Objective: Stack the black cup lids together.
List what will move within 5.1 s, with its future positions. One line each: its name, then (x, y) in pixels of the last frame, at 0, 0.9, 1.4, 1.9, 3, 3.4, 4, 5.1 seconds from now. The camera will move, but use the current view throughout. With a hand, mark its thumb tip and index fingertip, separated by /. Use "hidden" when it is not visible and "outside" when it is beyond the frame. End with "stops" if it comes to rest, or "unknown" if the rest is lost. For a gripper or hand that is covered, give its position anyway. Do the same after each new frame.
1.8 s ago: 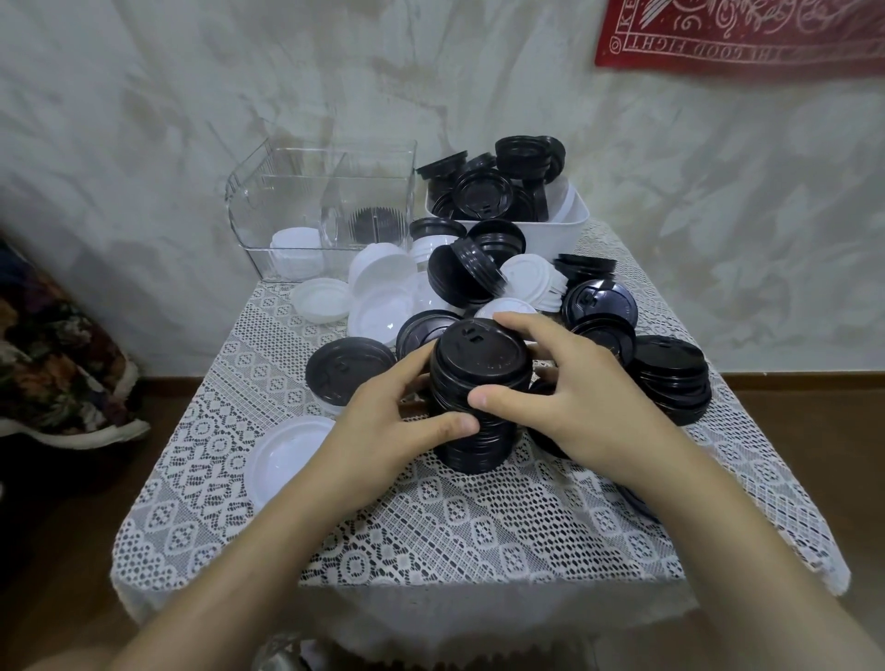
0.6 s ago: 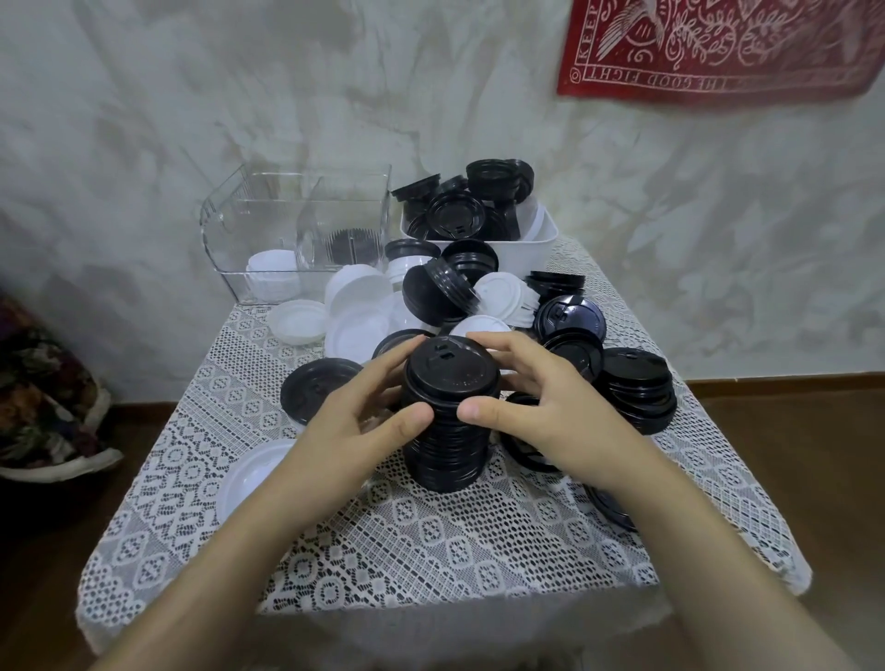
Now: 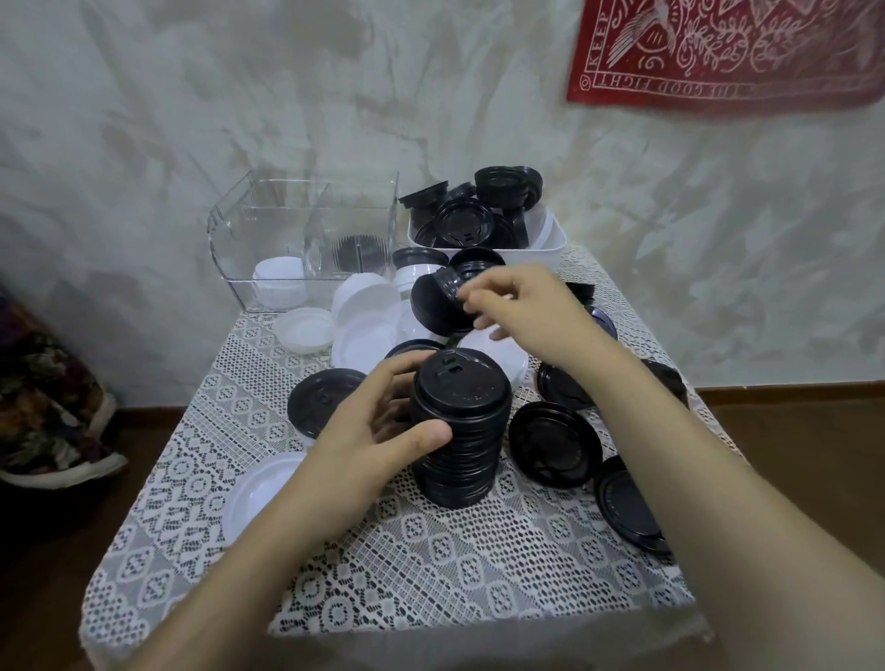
black cup lid: (419, 257) (437, 238) (471, 360) (456, 372) (459, 385) stops
left hand: (455, 429)/(449, 362) (454, 431)/(446, 359) (456, 425)/(446, 349) (451, 426)/(446, 355) (454, 441)/(452, 367) (452, 439)/(450, 367) (457, 451)/(442, 364) (474, 437)/(459, 356)
right hand: (475, 296)/(457, 300) (449, 236)/(448, 238) (499, 346)/(476, 325) (481, 360)/(465, 337) (457, 432)/(456, 338) (450, 438)/(461, 336) (475, 426)/(464, 346) (490, 381)/(464, 346)

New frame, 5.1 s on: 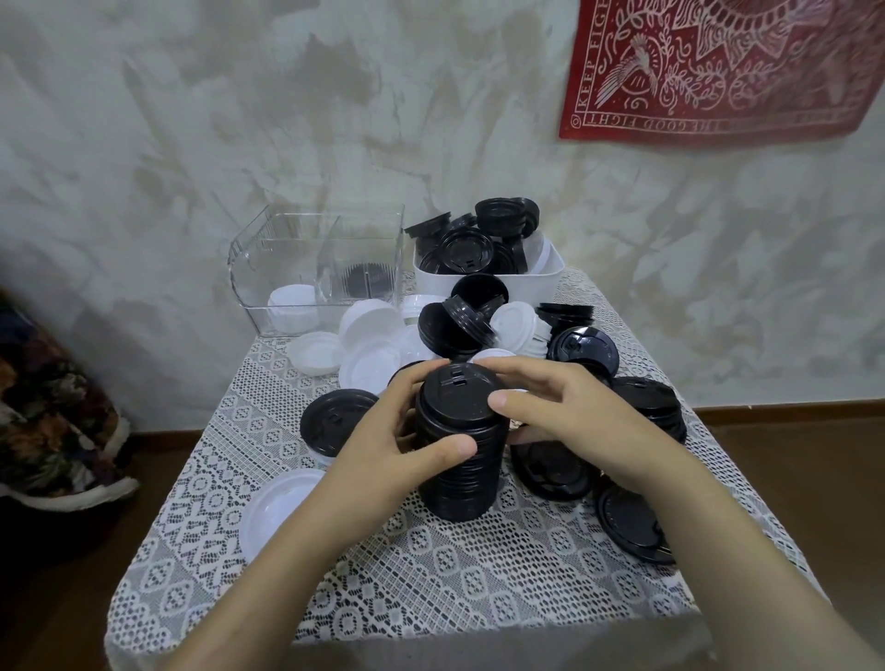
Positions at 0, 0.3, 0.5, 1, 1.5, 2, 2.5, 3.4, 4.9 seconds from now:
tall stack of black cup lids: (462, 445) (459, 446) (459, 448) (450, 436) (449, 439) (450, 427) (447, 435) (463, 424) (467, 414)
black cup lid: (462, 394) (459, 394) (456, 394) (446, 381) (446, 388) (450, 376) (448, 384) (465, 376) (472, 371)
left hand: (475, 449)/(461, 373) (475, 452)/(448, 365) (453, 425)/(435, 371) (429, 390)/(442, 375) (456, 414)/(451, 365) (456, 402)/(448, 369) (454, 412)/(436, 359) (485, 407)/(459, 345) (481, 405)/(466, 355)
right hand: (490, 396)/(466, 364) (498, 384)/(461, 393) (490, 383)/(454, 400) (468, 369)/(439, 389) (473, 377)/(443, 396) (476, 369)/(447, 389) (468, 379)/(442, 398) (498, 308)/(493, 322) (507, 240)/(505, 234)

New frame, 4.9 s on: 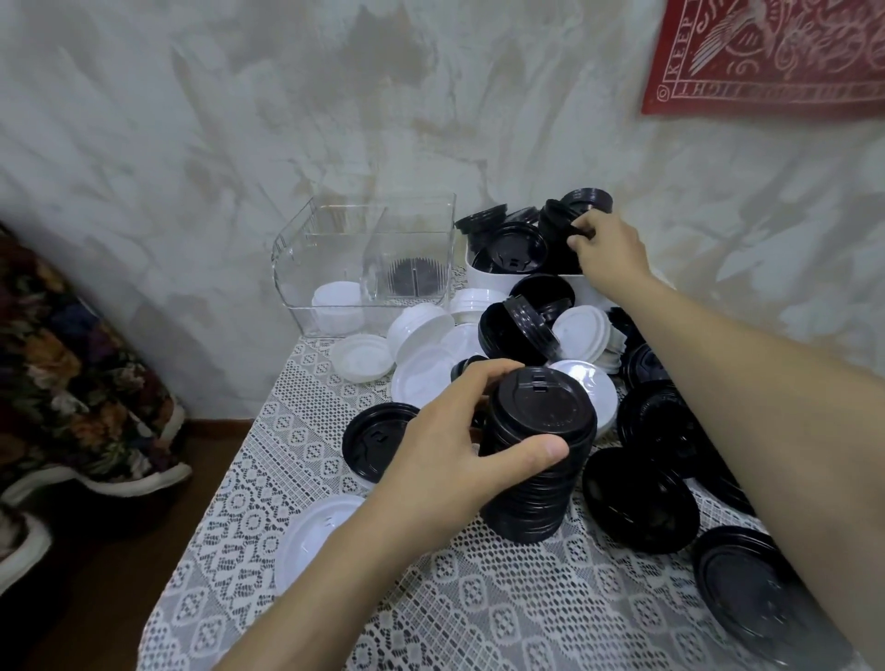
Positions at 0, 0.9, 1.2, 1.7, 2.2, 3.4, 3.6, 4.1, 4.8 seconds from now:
tall stack of black cup lids: (536, 455) (536, 473) (535, 469) (536, 469) (535, 471) (539, 478) stops
small bunch of nested black cup lids: (563, 224) (597, 353) (611, 378) (614, 383) (562, 404) (568, 435) (570, 439) (567, 430) (561, 445)
left hand: (555, 446)/(536, 381) (559, 451)/(522, 362) (556, 452)/(521, 359) (555, 453)/(522, 360) (554, 452)/(523, 361) (537, 460)/(522, 383) (536, 461)/(526, 383) (530, 466)/(523, 384) (536, 474)/(523, 392)
right hand: (575, 235)/(572, 227) (624, 321)/(623, 337) (637, 348)/(604, 343) (634, 355)/(595, 337) (576, 372)/(549, 369) (558, 458)/(550, 363) (560, 456)/(554, 371) (543, 450)/(547, 356) (536, 463)/(547, 357)

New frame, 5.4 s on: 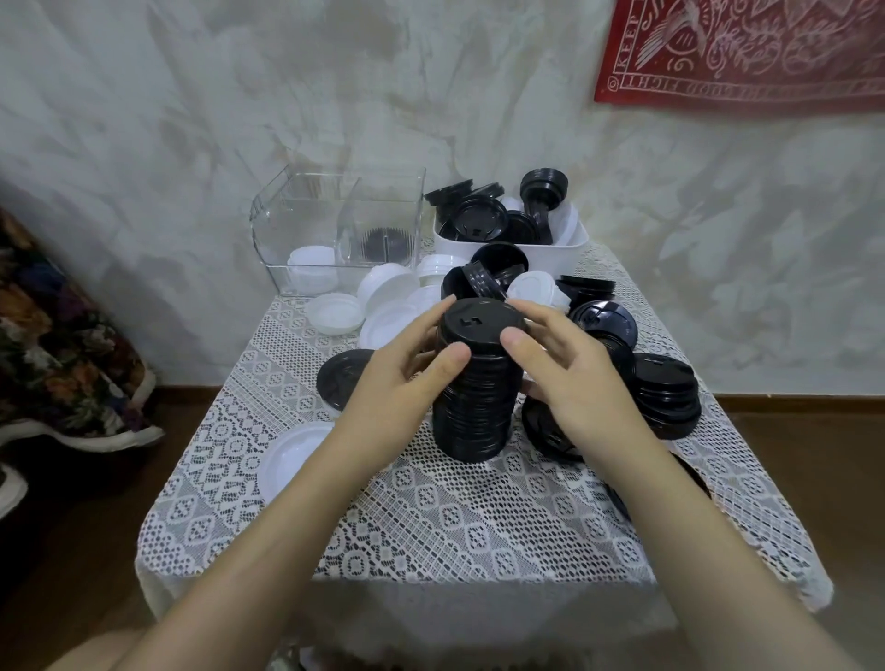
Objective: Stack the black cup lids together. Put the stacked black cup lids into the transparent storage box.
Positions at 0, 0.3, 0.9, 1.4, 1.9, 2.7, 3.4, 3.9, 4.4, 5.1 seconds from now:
tall stack of black cup lids: (477, 390) (477, 390) (476, 386) (461, 382) (329, 302) (272, 324) stops
small bunch of nested black cup lids: (483, 328) (481, 327) (480, 323) (463, 319) (316, 226) (255, 270) stops
black cup lid: (549, 430) (549, 430) (549, 430) (549, 430) (549, 430) (549, 430) (549, 430) (549, 430) (549, 430) (544, 480)
black cup lid: (613, 353) (613, 353) (613, 353) (613, 353) (613, 353) (613, 353) (613, 353) (582, 392) (551, 431) (535, 433)
left hand: (465, 344)/(458, 299) (463, 356)/(460, 314) (449, 373)/(464, 371) (435, 380)/(447, 366) (293, 299)/(308, 283) (272, 348)/(254, 303) (339, 383)/(337, 349) (456, 393)/(466, 357) (447, 378)/(461, 350) (514, 494)/(516, 483)
right hand: (504, 334)/(499, 303) (512, 339)/(500, 304) (515, 339)/(479, 358) (499, 342)/(462, 366) (346, 244)/(328, 281) (273, 349)/(286, 315) (391, 356)/(396, 343) (568, 407)/(556, 361) (520, 445)/(525, 385) (554, 450)/(528, 398)

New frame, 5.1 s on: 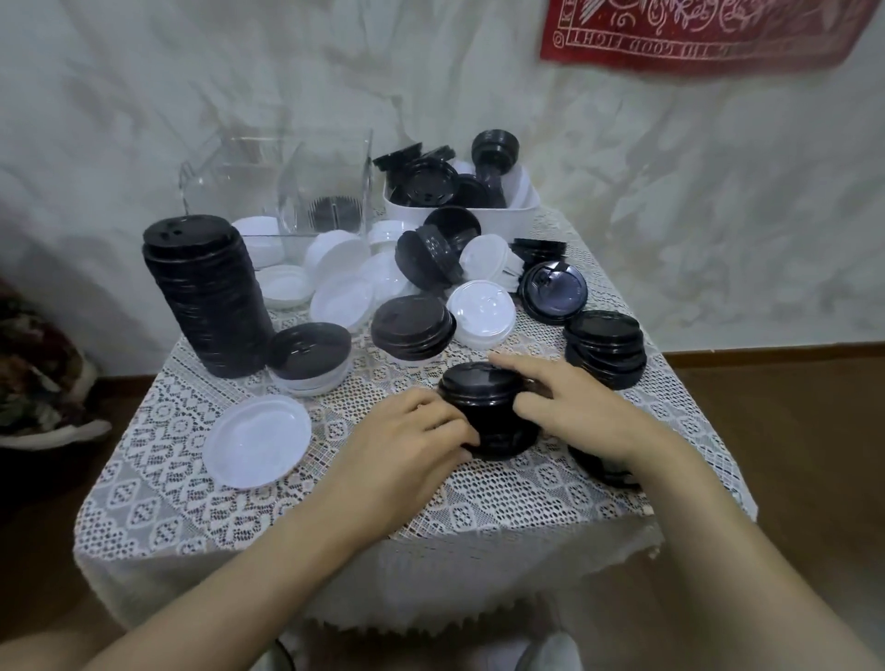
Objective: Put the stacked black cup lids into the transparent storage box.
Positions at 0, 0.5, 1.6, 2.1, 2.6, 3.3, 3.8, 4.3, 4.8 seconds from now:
black cup lid: (495, 432) (433, 405) (432, 429) (432, 434) hidden hidden hidden hidden hidden
black cup lid: (483, 385) (496, 365) (448, 405) (475, 398) (453, 413) (450, 417) (444, 414) (450, 419) (438, 414)
black cup lid: (604, 465) (604, 465) (604, 465) (604, 465) (604, 465) (604, 465) (604, 465) (590, 427) (485, 359)
left hand: (470, 449)/(472, 440) (404, 409)/(410, 400) (436, 447)/(423, 372) (426, 447)/(413, 365) (441, 451)/(414, 356) (438, 447)/(426, 374) (440, 452)/(416, 354) (445, 452)/(425, 368) (433, 447)/(409, 365)
right hand: (507, 405)/(482, 358) (494, 399)/(496, 342) (437, 457)/(446, 360) (458, 436)/(475, 357) (424, 450)/(452, 364) (451, 466)/(455, 376) (445, 458)/(453, 356) (553, 456)/(554, 373) (499, 327)/(495, 330)

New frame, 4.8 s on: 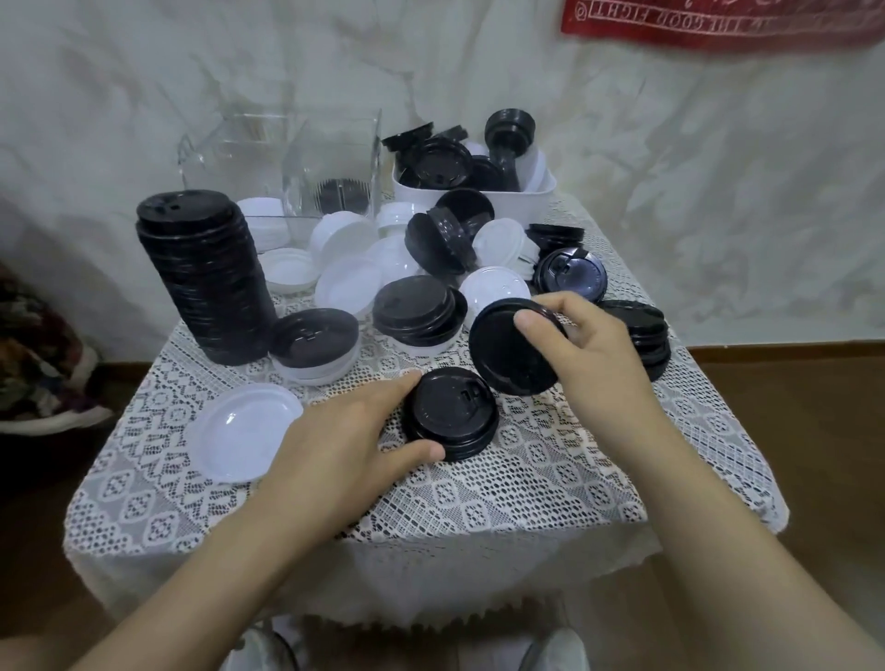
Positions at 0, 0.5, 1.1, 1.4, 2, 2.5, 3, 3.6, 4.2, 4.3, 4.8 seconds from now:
black cup lid: (451, 407) (459, 449) hidden hidden hidden hidden hidden hidden hidden hidden hidden
black cup lid: (517, 346) (458, 401) (456, 408) (457, 411) (436, 406) (429, 407) (431, 411) (437, 426) hidden hidden hidden
black cup lid: (412, 304) (412, 304) (412, 304) (412, 304) (412, 304) (404, 300) (388, 335) (454, 354) (446, 399) stops
left hand: (446, 442)/(420, 354) (453, 450)/(417, 336) (448, 434)/(435, 356) (448, 438)/(434, 357) (428, 429)/(418, 352) (449, 443)/(427, 355) (446, 442)/(422, 359) (447, 443)/(423, 361) (444, 446)/(420, 347) (442, 446)/(416, 347) (433, 427)/(418, 351)
right hand: (519, 315)/(514, 317) (473, 355)/(473, 377) (470, 445)/(456, 382) (463, 453)/(454, 374) (449, 434)/(446, 368) (413, 318)/(424, 285) (397, 335)/(406, 303) (490, 334)/(481, 320) (466, 391)/(459, 370) (460, 407)/(456, 364) (460, 429)/(451, 358)

